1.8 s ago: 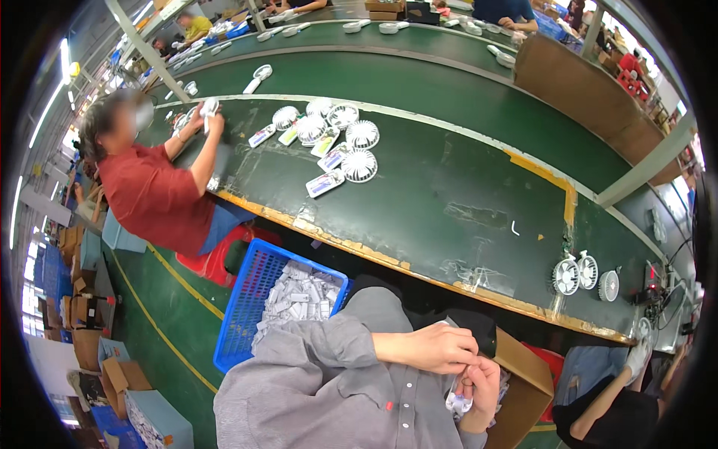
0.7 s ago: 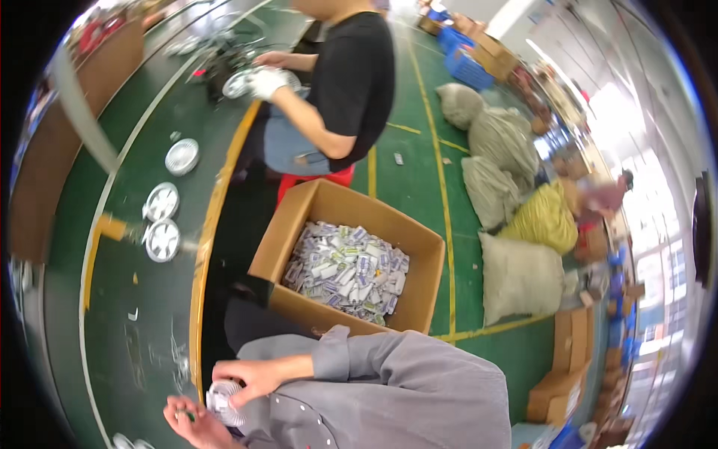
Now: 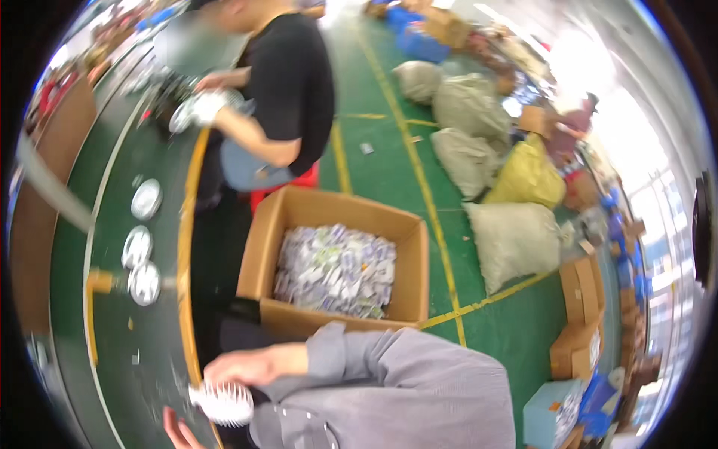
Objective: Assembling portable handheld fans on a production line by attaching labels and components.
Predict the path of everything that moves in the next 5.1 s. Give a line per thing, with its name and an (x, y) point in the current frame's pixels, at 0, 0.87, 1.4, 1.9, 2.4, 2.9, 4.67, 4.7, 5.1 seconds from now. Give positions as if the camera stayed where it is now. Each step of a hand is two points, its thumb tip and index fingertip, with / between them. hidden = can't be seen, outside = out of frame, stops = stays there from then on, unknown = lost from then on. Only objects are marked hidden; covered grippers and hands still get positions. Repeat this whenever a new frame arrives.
white fan head: (227, 403) (164, 317) (140, 275) stops
white fan head: hidden (157, 448) (157, 435) (188, 412) (213, 394) (239, 375) (200, 359) (194, 349) (176, 304)
white fan head: outside outside outside outside outside outside outside outside (174, 382)
fan handle with purple battery: hidden hidden (185, 380) (219, 355) (265, 380) hidden hidden hidden hidden
fan handle with purple battery: outside outside outside outside outside outside outside outside (217, 386)
left hand: (179, 423)/(167, 410) (166, 444)/outside (182, 442)/(142, 422) (212, 409)/(185, 411) (251, 405)/(235, 397) (244, 401)/(237, 393) (176, 412)/(154, 418) (176, 415)/(154, 422) (179, 409)/(153, 401)
right hand: (214, 382)/(219, 389) (176, 326)/(175, 319) (183, 391)/(156, 367) (221, 359)/(211, 364) (234, 380)/(247, 398) (248, 405)/(255, 405) (195, 332)/(190, 337) (192, 326)/(186, 331) (178, 297)/(173, 308)

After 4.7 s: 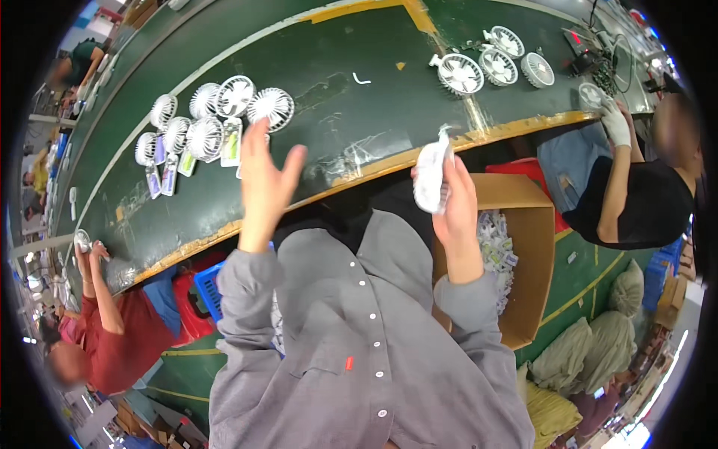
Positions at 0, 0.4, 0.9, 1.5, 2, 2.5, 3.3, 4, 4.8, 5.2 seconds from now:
white fan head: (432, 176) (473, 141) (483, 101) (420, 106) (454, 65) (451, 47) stops
white fan head: (270, 109) (305, 121) (305, 126) (274, 171) (258, 196) (289, 206) (345, 213) (387, 219) (419, 259) (515, 190)
fan handle with purple battery: (242, 163) (321, 172) (344, 168) (307, 214) (336, 224) (410, 217) (398, 285) hidden hidden hidden
left hand: (302, 153)/(274, 123) (307, 152)/(303, 116) (318, 144)/(290, 100) (257, 183)/(253, 155) (299, 210)/(230, 176) (328, 219)/(272, 198) (348, 244)/(349, 234) (398, 263)/(406, 250) (310, 192)/(341, 167) (282, 160)/(266, 139)
right hand: (448, 163)/(433, 153) (469, 135)/(446, 127) (469, 107)/(451, 108) (442, 106)/(437, 115) (461, 76)/(482, 66) (399, 233)/(394, 212) (387, 267)/(391, 279) (390, 273)/(404, 240) (416, 228)/(386, 233) (506, 180)/(480, 179)

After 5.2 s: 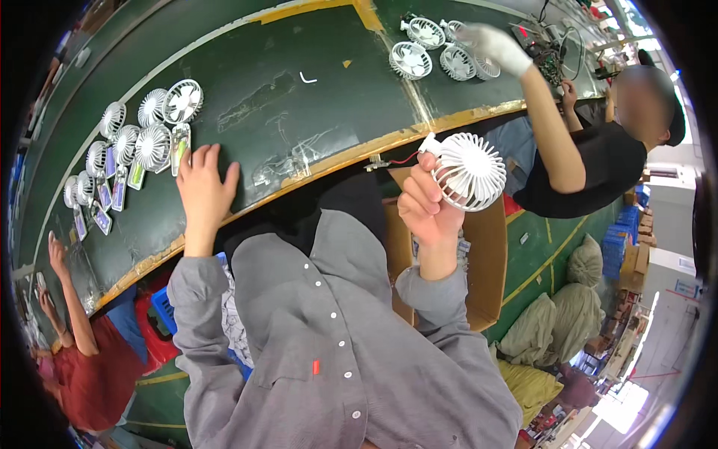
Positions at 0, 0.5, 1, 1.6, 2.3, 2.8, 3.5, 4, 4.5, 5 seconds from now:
white fan head: (468, 172) (385, 112) (417, 62) (426, 56) stops
white fan head: (182, 101) (182, 101) (187, 104) (269, 103) (306, 193) (299, 213) (340, 254) (314, 214) (385, 218) (418, 154)
white fan head: (154, 107) (154, 107) (154, 107) (209, 118) (195, 114) stops
fan handle with green battery: (179, 148) (189, 140) (190, 142) (276, 158) (359, 219) (375, 279) (386, 307) (445, 273) hidden hidden
fan handle with purple battery: hidden hidden hidden (240, 167) (205, 161) stops
left hand: (229, 163)/(212, 142) (249, 147)/(227, 130) (242, 156)/(214, 136) (240, 153)/(226, 127) (320, 185)/(315, 151) (317, 204)/(319, 166) (347, 284)/(357, 272) (277, 243)/(276, 225) (337, 200)/(336, 167) (200, 138)/(170, 117)
right hand: (457, 164)/(431, 165) (413, 123)/(409, 133) (434, 80)/(440, 90) (273, 185)/(290, 142) (377, 189)/(358, 203) (401, 257)/(376, 263) (363, 283)/(352, 289) (433, 259)/(422, 261) (352, 244)/(373, 215) (452, 160)/(426, 138)

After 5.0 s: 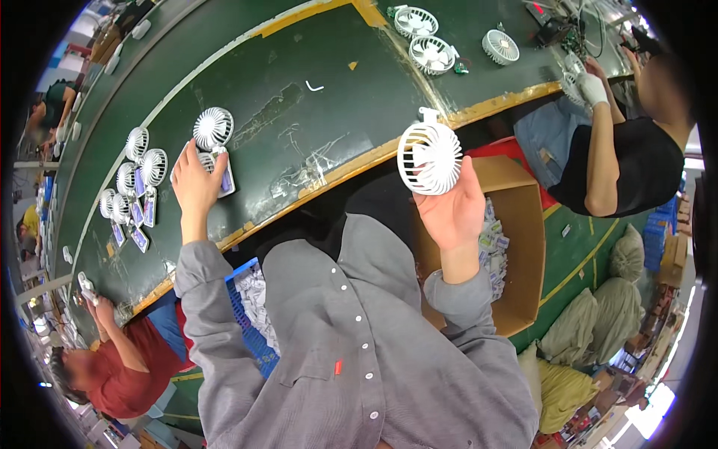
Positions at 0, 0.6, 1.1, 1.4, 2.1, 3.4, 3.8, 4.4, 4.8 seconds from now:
white fan head: (430, 157) (429, 135) (401, 78) (434, 67) stops
white fan head: (213, 128) (209, 89) (174, 170) (211, 202) (335, 220) (305, 263) (326, 276) (306, 243) (401, 245)
fan handle with purple battery: (224, 174) (242, 126) (253, 168) (288, 218) (396, 233) (424, 313) (441, 340) hidden hidden
left hand: (221, 155)/(190, 137) (239, 93)/(181, 79) (176, 187)/(170, 149) (250, 227)/(206, 161) (348, 241)/(322, 197) (357, 303)/(365, 296) (374, 322)/(378, 318) (285, 239)/(280, 223) (424, 337)/(433, 337)
right hand: (470, 160)/(438, 138) (468, 139)/(447, 118) (403, 96)/(405, 87) (381, 114)/(388, 80) (415, 225)/(371, 232) (377, 303)/(382, 319) (399, 318)/(396, 327) (417, 253)/(409, 228) (413, 214)/(380, 217)

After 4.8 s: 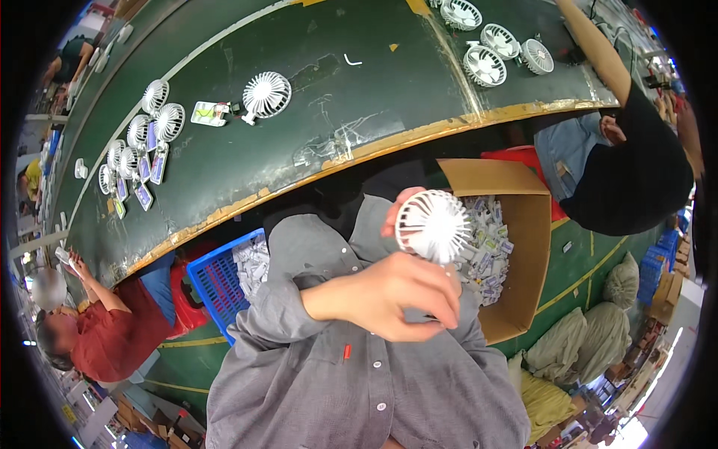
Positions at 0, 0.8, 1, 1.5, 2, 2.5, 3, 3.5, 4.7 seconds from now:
white fan head: (432, 227) (441, 121) (443, 80) (470, 48) stops
white fan head: (266, 94) (276, 93) (297, 86) (303, 86) (284, 43) (336, 56) (316, 94) (382, 165) (390, 257)
fan handle with green battery: (210, 113) (210, 113) (238, 100) (238, 103) (298, 110) (322, 145) (379, 185) (392, 238) hidden
left hand: (439, 325)/(451, 326) (275, 120)/(252, 92) (289, 112)/(271, 83) (304, 113)/(295, 57) (295, 67)/(261, 37) (346, 85)/(310, 45) (325, 116)/(307, 92) (375, 209)/(389, 180) (353, 166)/(354, 150)
right hand: (438, 200)/(405, 198) (463, 126)/(458, 131) (467, 91)/(465, 99) (439, 87)/(447, 80) (333, 153)/(351, 116) (328, 118)/(325, 115) (406, 131)/(401, 146) (400, 189)/(397, 203) (397, 282)/(442, 222)

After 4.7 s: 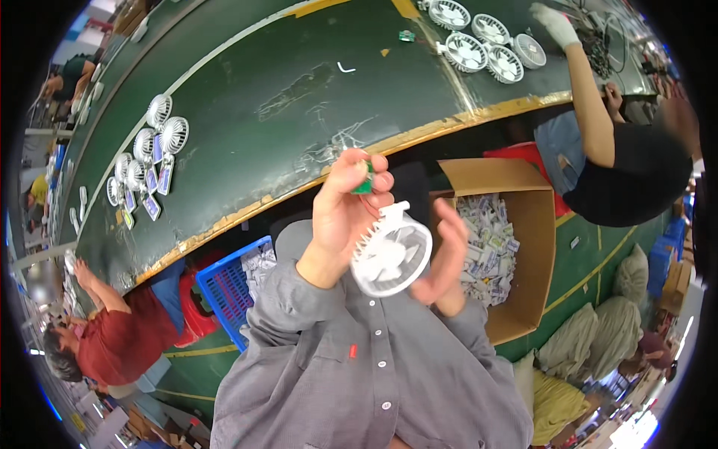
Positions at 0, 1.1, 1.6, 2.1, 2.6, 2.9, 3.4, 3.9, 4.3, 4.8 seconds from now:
white fan head: (392, 255) (453, 70) (461, 56) stops
white fan head: (174, 135) (249, 118) (326, 115) (329, 173) (379, 189) (408, 199) (433, 231) (426, 251) (420, 268) (416, 216)
fan handle with purple battery: (165, 175) (197, 168) (280, 185) (402, 215) (398, 229) (430, 268) (427, 291) (463, 324) (472, 357) hidden
left hand: (354, 169)/(355, 154) (266, 143)/(238, 131) (352, 151)/(311, 108) (345, 201)/(351, 155) (371, 222)/(372, 181) (393, 245)/(408, 229) (389, 243)/(403, 235) (396, 247)/(405, 241) (385, 224)/(388, 220) (352, 198)/(349, 177)
right hand: (402, 282)/(443, 221) (452, 92)/(464, 82) (396, 148)/(409, 101) (396, 223)/(397, 191) (469, 219)/(393, 205) (396, 240)/(381, 222) (389, 243)/(392, 251) (409, 263)/(404, 274) (428, 300)/(427, 307) (408, 250)/(440, 213)

